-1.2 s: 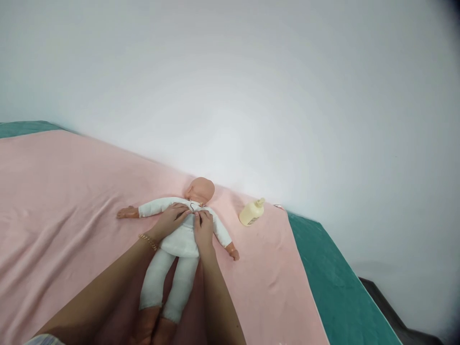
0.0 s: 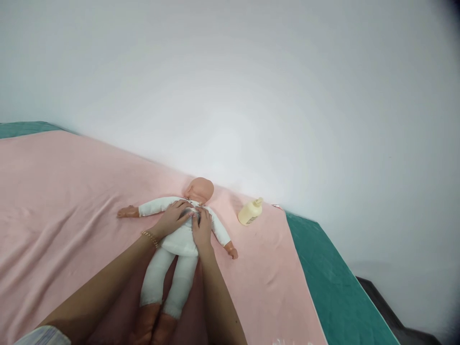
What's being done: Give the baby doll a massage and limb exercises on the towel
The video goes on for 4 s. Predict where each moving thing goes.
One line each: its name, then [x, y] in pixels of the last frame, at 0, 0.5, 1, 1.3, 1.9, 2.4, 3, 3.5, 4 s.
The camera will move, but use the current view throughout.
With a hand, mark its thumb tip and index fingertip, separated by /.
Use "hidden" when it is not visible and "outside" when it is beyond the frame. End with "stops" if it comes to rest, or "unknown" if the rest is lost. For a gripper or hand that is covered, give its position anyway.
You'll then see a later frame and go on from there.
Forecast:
left hand: [191, 212]/[194, 209] [195, 213]/[194, 209] [184, 227]/[191, 224] [173, 242]/[176, 251] [178, 246]/[179, 253] [178, 245]/[181, 250] [173, 243]/[183, 238] [181, 233]/[183, 237] [184, 229]/[186, 234]
right hand: [196, 214]/[194, 209] [195, 214]/[192, 209] [198, 231]/[191, 225] [190, 255]/[178, 254] [189, 247]/[178, 253] [191, 245]/[182, 246] [192, 249]/[185, 241] [195, 235]/[185, 240] [196, 233]/[186, 235]

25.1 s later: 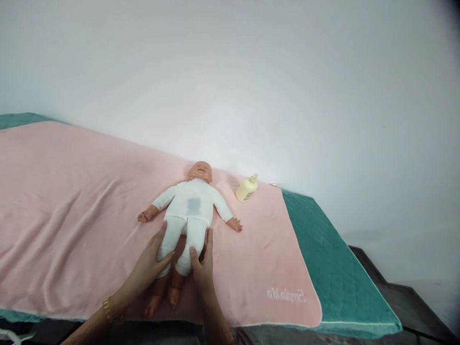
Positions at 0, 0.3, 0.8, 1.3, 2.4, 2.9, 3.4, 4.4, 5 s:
baby doll in white outfit: [191, 213] [193, 211] [193, 211] [199, 198] stops
left hand: [176, 248]/[169, 223] [173, 238]/[165, 214] [193, 161]/[193, 164] [203, 164]/[200, 165] [199, 163]/[199, 164] [203, 164]/[197, 165] [201, 165]/[196, 166] stops
right hand: [194, 247]/[210, 230] [202, 237]/[215, 222] unknown

